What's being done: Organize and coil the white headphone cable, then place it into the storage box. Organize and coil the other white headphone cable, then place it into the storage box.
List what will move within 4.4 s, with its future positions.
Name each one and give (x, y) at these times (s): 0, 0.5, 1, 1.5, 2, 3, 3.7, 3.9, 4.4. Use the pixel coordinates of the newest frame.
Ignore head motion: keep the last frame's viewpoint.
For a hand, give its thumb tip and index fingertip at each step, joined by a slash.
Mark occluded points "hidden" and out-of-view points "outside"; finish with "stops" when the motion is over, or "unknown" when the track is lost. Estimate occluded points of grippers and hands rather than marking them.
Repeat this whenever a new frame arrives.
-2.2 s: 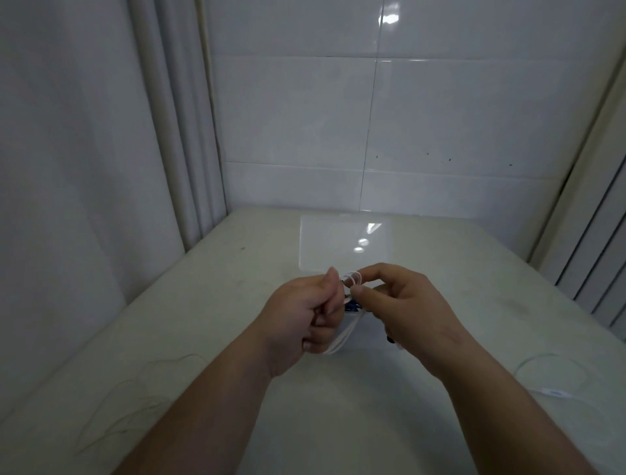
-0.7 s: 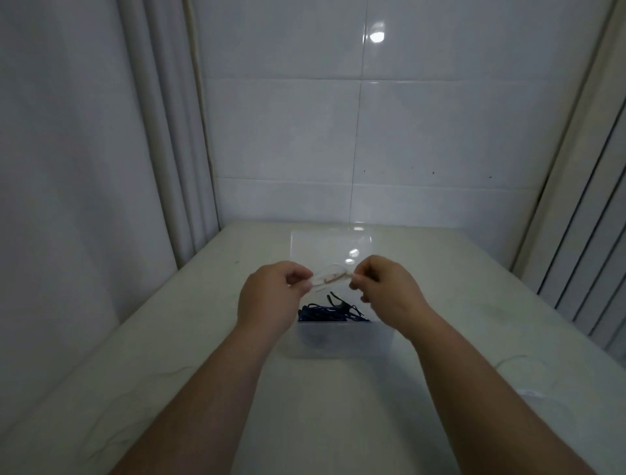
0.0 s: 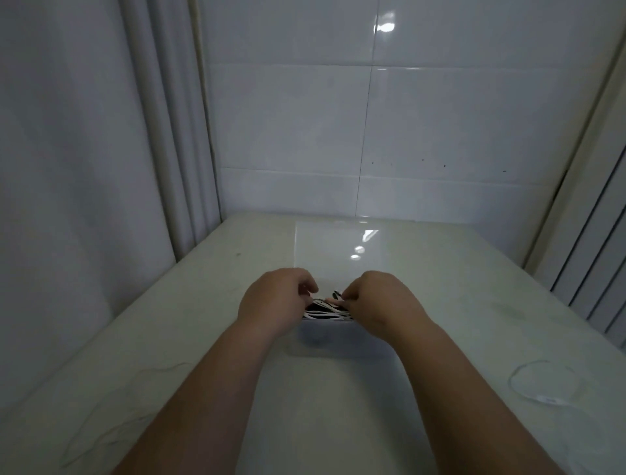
pinkish-white earphone cable: (117, 413) (117, 413) (117, 413) (117, 413) (180, 434) (322, 388) (336, 356) (339, 374) (335, 365)
left hand: (309, 294)/(316, 287) (302, 284)/(318, 280) (258, 300)/(272, 298) (156, 359)/(186, 334) (137, 422)/(162, 398) (300, 344)/(313, 345) (272, 312)/(290, 309) (280, 338)/(299, 337) (307, 299)/(304, 305)
right hand: (349, 300)/(346, 307) (357, 279)/(345, 278) (321, 298)/(310, 296) (219, 368)/(210, 369) (179, 439)/(172, 438) (340, 374)/(341, 358) (367, 295)/(381, 305) (376, 291)/(389, 301) (349, 310)/(355, 317)

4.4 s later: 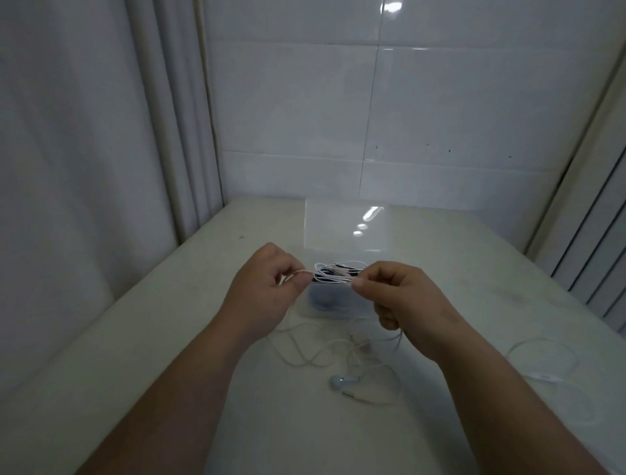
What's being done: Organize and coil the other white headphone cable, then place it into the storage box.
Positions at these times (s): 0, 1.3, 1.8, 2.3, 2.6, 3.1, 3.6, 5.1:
pinkish-white earphone cable: (337, 341) (355, 333) (352, 311) (349, 295) (355, 286) (358, 291) (354, 281) (340, 303)
left hand: (311, 275)/(308, 281) (340, 308)/(347, 294) (332, 297)/(331, 314) (318, 280)/(321, 296) (317, 280)/(322, 293) (307, 289)/(302, 305) (320, 281)/(318, 301) (295, 306)/(298, 311)
right hand: (352, 287)/(358, 292) (357, 269)/(351, 279) (391, 247)/(383, 259) (367, 298)/(371, 305) (378, 274)/(381, 282) (390, 267)/(390, 276) (387, 254)/(383, 253) (357, 310)/(366, 327)

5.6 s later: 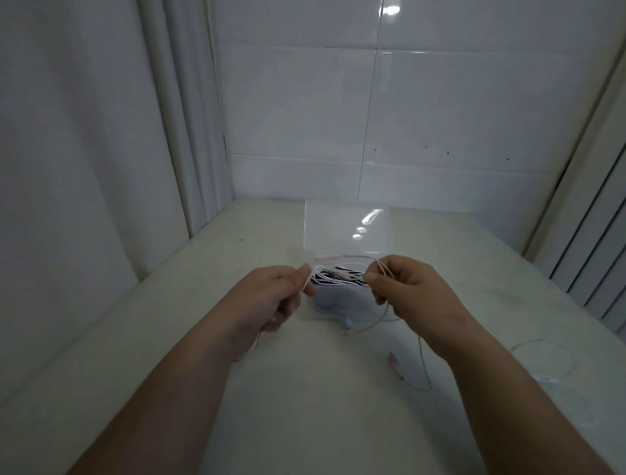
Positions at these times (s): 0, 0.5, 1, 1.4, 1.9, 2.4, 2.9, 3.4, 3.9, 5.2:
pinkish-white earphone cable: (352, 279) (331, 267) (318, 259) (317, 259) (308, 262) (332, 289) (347, 286) (328, 278) (349, 287) (370, 270)
left hand: (308, 264)/(311, 293) (290, 242)/(278, 265) (258, 241)/(250, 262) (256, 246)/(264, 264) (220, 247)/(235, 254) (298, 265)/(296, 260) (336, 281)/(335, 284) (280, 245)/(286, 255) (353, 304)/(358, 291) (317, 292)/(324, 316)
right hand: (368, 274)/(369, 287) (367, 284)/(376, 301) (386, 262)/(374, 277) (383, 266)/(375, 283) (388, 263)/(383, 282) (380, 267)/(373, 283) (369, 272)/(362, 287) (373, 272)/(370, 291) (366, 269)/(363, 287) (450, 227)/(438, 254)

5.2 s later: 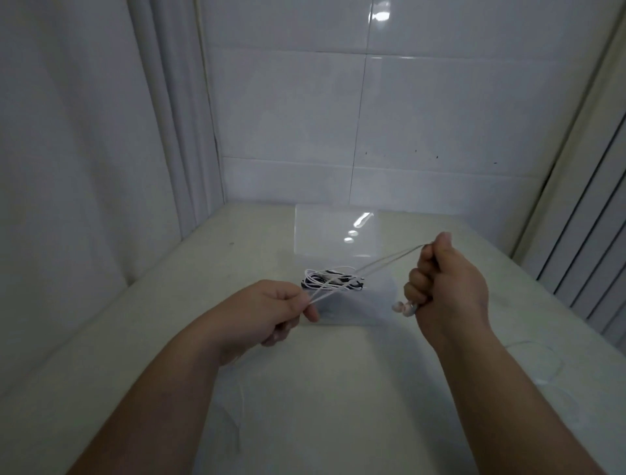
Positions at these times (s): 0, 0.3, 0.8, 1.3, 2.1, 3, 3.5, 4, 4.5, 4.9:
pinkish-white earphone cable: (360, 274) (372, 285) (321, 298) (315, 289) (306, 281) (303, 293) (292, 258) (282, 278) (274, 273) (294, 303)
left hand: (307, 297)/(314, 321) (319, 325)/(327, 339) (306, 280)/(315, 275) (298, 263)/(304, 258) (232, 245)/(248, 253) (246, 245)/(247, 273) (212, 229)/(244, 207) (210, 244)/(220, 253) (202, 224)/(231, 215) (218, 238)/(238, 256)
right hand: (439, 230)/(427, 257) (448, 230)/(432, 254) (381, 258)/(376, 285) (321, 317)/(313, 309) (349, 311)/(360, 334) (372, 293)/(369, 309) (361, 287)/(372, 318) (353, 292)/(367, 319) (337, 304)/(353, 332) (350, 278)/(346, 302)

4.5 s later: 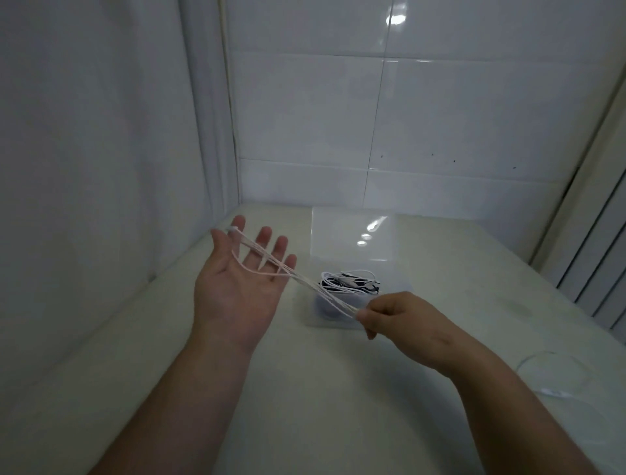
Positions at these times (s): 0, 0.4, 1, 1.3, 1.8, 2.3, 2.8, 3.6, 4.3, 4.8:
pinkish-white earphone cable: (293, 275) (312, 305) (351, 313) (351, 324) (353, 311) (348, 294) (355, 269) (345, 280) stops
left hand: (225, 225)/(253, 216) (239, 239)/(259, 258) (334, 271)/(322, 311) (341, 277)/(328, 322) (352, 291)/(346, 299) (321, 264)/(328, 276) (317, 260)/(323, 251) (329, 266)/(334, 268) (319, 280)/(331, 279) (323, 275)/(337, 272)
right hand: (356, 308)/(371, 336) (370, 282)/(365, 306) (368, 280)/(362, 279) (352, 296)/(351, 294) (364, 276)/(359, 301) (368, 273)/(360, 285) (391, 246)/(391, 274) (360, 261)/(371, 278) (357, 284)/(371, 289) (359, 269)/(361, 269)

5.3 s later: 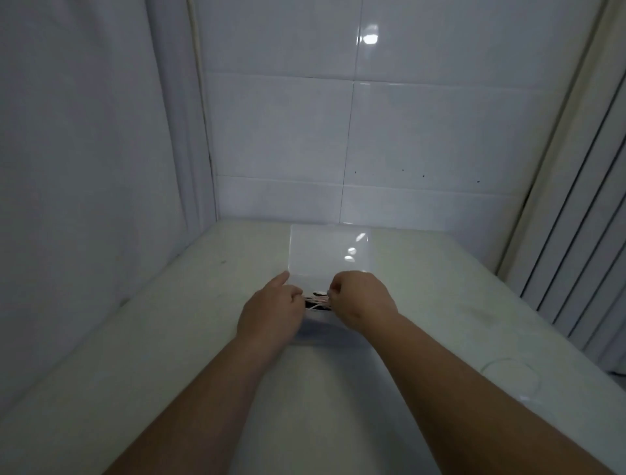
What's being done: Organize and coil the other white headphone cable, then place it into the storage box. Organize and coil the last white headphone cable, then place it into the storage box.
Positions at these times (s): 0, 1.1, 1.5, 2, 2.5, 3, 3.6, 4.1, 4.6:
white earphone cable: (516, 387) (516, 387) (516, 387) (525, 454) (414, 408) (326, 349) (308, 354) (318, 355) (328, 335)
left hand: (295, 291)/(303, 287) (441, 374)/(442, 365) (469, 393)/(466, 346) (481, 379)/(479, 382) (362, 318)/(360, 336) (275, 272)/(258, 306) (270, 276)/(278, 303) (277, 273)/(287, 303) (277, 283)/(282, 289)
right hand: (334, 287)/(334, 292) (497, 365)/(492, 342) (516, 437)/(531, 388) (538, 434)/(506, 417) (394, 352)/(388, 339) (346, 320)/(341, 301) (333, 318)/(329, 300) (317, 306)/(319, 313) (371, 275)/(363, 280)

